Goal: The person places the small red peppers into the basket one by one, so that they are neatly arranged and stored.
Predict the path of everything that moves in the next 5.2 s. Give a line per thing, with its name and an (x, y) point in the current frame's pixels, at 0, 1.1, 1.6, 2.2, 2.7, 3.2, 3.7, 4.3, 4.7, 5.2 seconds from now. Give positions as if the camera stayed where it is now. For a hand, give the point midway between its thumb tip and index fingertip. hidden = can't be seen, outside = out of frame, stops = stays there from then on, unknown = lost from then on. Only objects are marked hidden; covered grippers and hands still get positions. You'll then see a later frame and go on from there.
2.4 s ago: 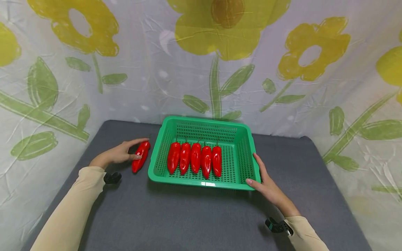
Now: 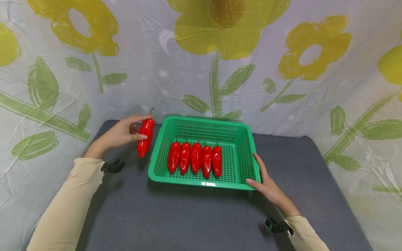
small red pepper: (146, 137) (174, 131) (189, 130) (204, 131) (211, 136) (218, 138) (224, 143) (229, 151) (230, 158) (230, 159)
left hand: (147, 128) (175, 122) (190, 121) (204, 123) (212, 126) (218, 129) (225, 134) (230, 143) (230, 148) (230, 149)

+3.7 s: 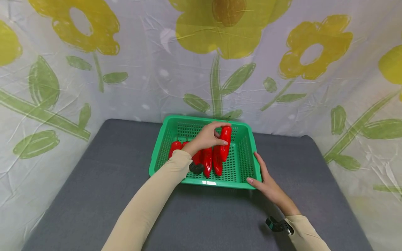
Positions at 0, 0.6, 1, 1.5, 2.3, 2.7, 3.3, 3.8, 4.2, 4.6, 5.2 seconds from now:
small red pepper: (225, 142) (230, 150) (230, 157) (231, 159) (229, 160) stops
left hand: (226, 134) (231, 142) (231, 147) (230, 149) stops

